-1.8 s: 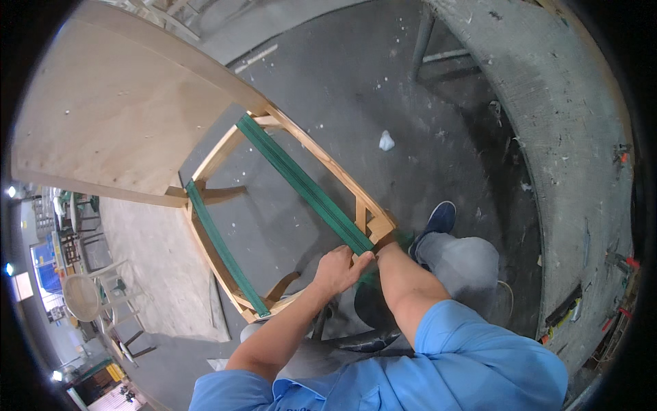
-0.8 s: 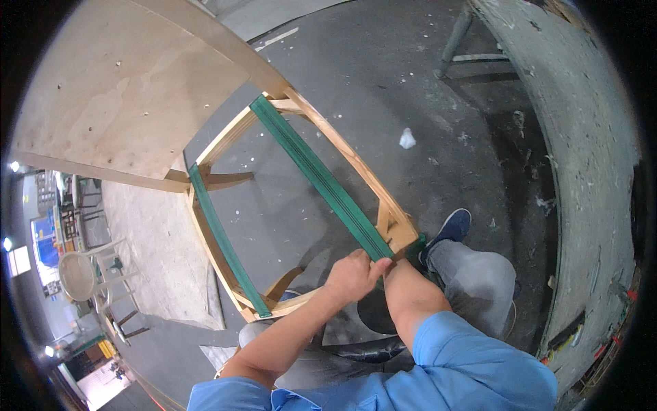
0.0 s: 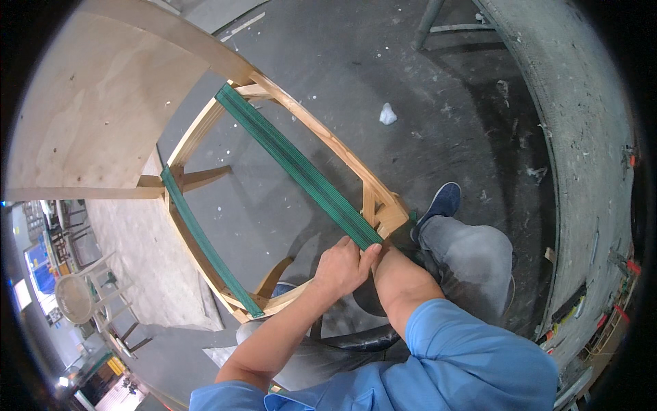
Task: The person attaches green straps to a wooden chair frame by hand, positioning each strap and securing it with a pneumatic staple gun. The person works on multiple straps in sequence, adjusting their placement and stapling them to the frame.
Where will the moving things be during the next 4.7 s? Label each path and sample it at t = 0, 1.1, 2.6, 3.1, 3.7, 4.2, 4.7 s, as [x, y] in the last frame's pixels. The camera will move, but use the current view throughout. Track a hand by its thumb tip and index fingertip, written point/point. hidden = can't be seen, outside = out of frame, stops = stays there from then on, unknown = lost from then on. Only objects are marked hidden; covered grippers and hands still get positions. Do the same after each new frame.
pneumatic staple gun: [570, 307] hidden [565, 330] [581, 323] [394, 290] [382, 281] [378, 284]
green webbing strap: [300, 167] [296, 177] hidden hidden [304, 149] stops
left hand: [376, 246]/[363, 247] [366, 232]/[375, 245] unknown
right hand: [375, 197]/[365, 193] [369, 195]/[360, 194] [570, 315]/[565, 320] [585, 313]/[589, 311] [389, 293]/[395, 248] [381, 283]/[386, 243] [378, 283]/[382, 244]

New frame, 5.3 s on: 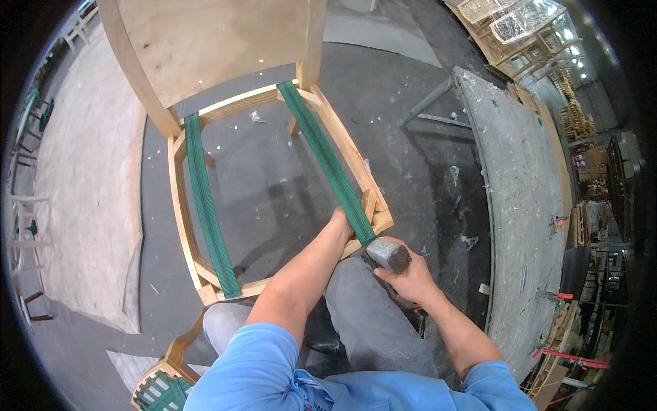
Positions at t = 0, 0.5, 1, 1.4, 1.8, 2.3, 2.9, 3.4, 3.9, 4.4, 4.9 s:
pneumatic staple gun: [390, 259] [464, 301] [472, 307] [468, 297] [458, 284] [457, 284] [412, 258] [400, 249] [397, 248] [387, 248] [495, 304]
green webbing strap: [327, 162] [323, 161] [326, 167] [335, 172] [329, 160] [318, 141] [325, 159] [324, 158] [325, 156] stops
left hand: [353, 195]/[368, 197] [337, 219]/[329, 226] [366, 259]/[340, 247] [363, 248]/[359, 257] [372, 236]/[365, 214] [357, 224]/[353, 215] [366, 227]/[351, 213] [368, 227]/[357, 209] [370, 227]/[360, 209] [368, 227]/[359, 208] [358, 226]/[348, 208]
right hand: [379, 273]/[385, 241] [454, 302]/[470, 275] [464, 309]/[477, 287] [456, 308]/[460, 293] [447, 295]/[449, 285] [444, 291]/[445, 280] [403, 270]/[405, 242] [389, 258]/[393, 233] [386, 259]/[390, 233] [380, 263]/[384, 243] [499, 294]/[495, 293]

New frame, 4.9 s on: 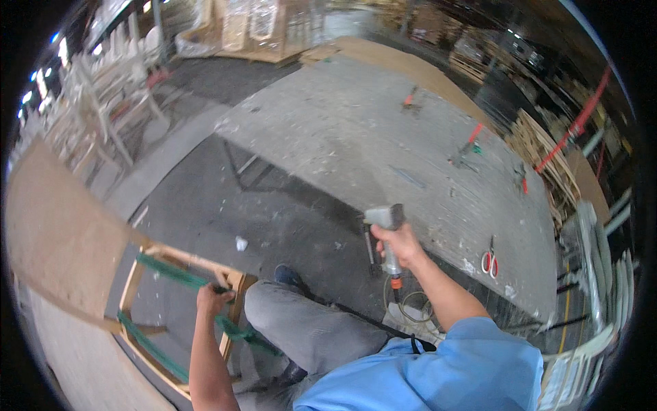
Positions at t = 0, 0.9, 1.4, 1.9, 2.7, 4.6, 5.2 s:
pneumatic staple gun: [383, 232] [438, 215] stops
red-handled scissors: [491, 260] [486, 256] hidden hidden [245, 267] hidden hidden
green webbing strap: [177, 273] [188, 268] [194, 257] [191, 254] [198, 278] [217, 248] [217, 248]
green webbing strap: hidden hidden hidden hidden hidden [218, 339] [209, 362]
left hand: [235, 293]/[223, 288] [228, 288]/[226, 282] [219, 295]/[220, 285] [209, 292]/[208, 279] [206, 282]/[206, 271] [183, 327]/[164, 320] [203, 364]/[164, 357]
right hand: [373, 225]/[374, 225] [472, 237]/[478, 233] [458, 228]/[462, 214] unknown

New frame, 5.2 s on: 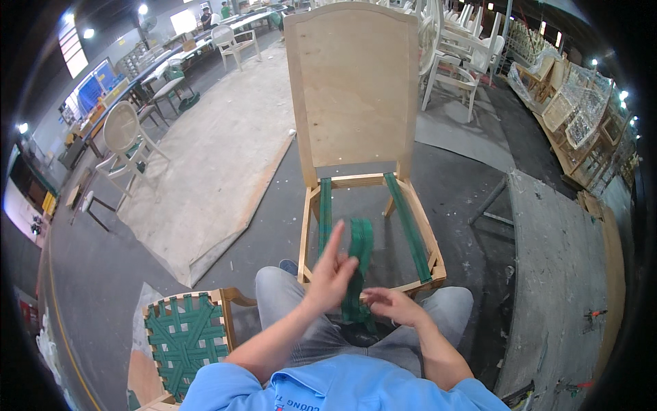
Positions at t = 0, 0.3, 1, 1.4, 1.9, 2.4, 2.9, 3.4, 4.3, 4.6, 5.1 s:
pneumatic staple gun: [519, 397] [519, 397] [519, 397] [519, 397] hidden hidden hidden hidden hidden hidden [524, 379]
green webbing strap: [357, 267] [378, 277] [370, 290] [371, 285] [371, 253] [368, 238] [367, 237] [366, 239] [365, 240] [365, 241] [345, 245]
left hand: [353, 263]/[341, 225] [372, 303]/[362, 270] [368, 276]/[368, 278] [373, 276]/[370, 270] [367, 229]/[364, 223] [353, 198]/[349, 198] [358, 197]/[354, 185] [359, 197]/[354, 184] [359, 192]/[354, 178] [358, 191]/[354, 178] [341, 188]/[340, 180]
right hand: [369, 303]/[364, 300] [382, 270]/[377, 273] [381, 280]/[382, 275] [384, 272]/[385, 267] [380, 222]/[381, 218] [362, 181]/[363, 181] [360, 180]/[362, 180] [360, 181]/[363, 180] [535, 376]/[536, 384] [531, 379]/[532, 386] [526, 390]/[525, 399]

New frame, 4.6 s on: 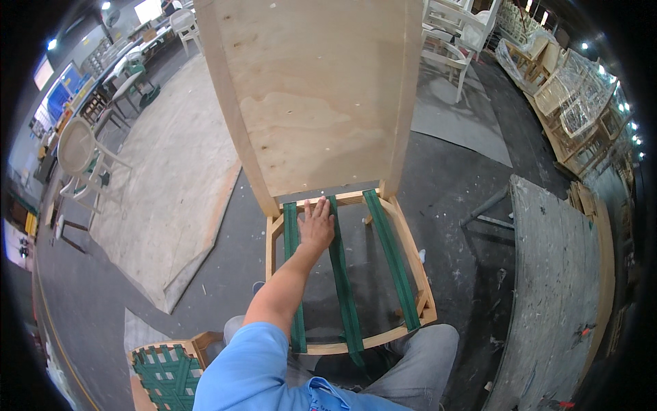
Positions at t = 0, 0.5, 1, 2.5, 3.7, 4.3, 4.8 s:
pneumatic staple gun: hidden outside outside [337, 215] [330, 211] [320, 211] [319, 210]
green webbing strap: [343, 277] [320, 279] [335, 284] [346, 279] stops
left hand: [333, 216]/[327, 198] [311, 212]/[310, 200] [327, 222]/[325, 202] [333, 224]/[329, 203] [335, 222]/[330, 200] [336, 230]/[333, 229] [339, 233]/[336, 234]
right hand: [515, 404]/[516, 408] outside outside [343, 207]/[346, 208] [331, 205]/[338, 211] stops

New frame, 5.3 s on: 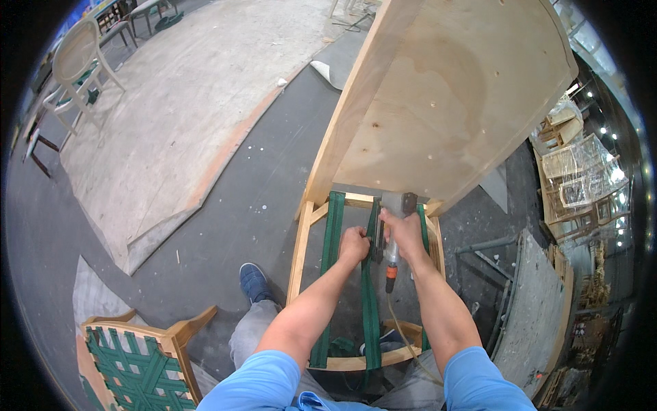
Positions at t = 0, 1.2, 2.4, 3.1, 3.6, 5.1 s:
pneumatic staple gun: [393, 220] [399, 220] [486, 396] [497, 384] [503, 387] [503, 387]
green webbing strap: [370, 286] [371, 283] [387, 311] [377, 302] [376, 297] [364, 267]
left hand: [370, 237]/[364, 236] [370, 237]/[366, 236] [376, 353]/[378, 356] [369, 354]/[372, 353] [369, 341]/[373, 341] [372, 347]/[350, 333]
right hand: [383, 209]/[385, 219] [388, 211]/[389, 214] [499, 390]/[493, 389] [508, 384]/[501, 388] [506, 365]/[501, 364] [355, 349]/[353, 342]

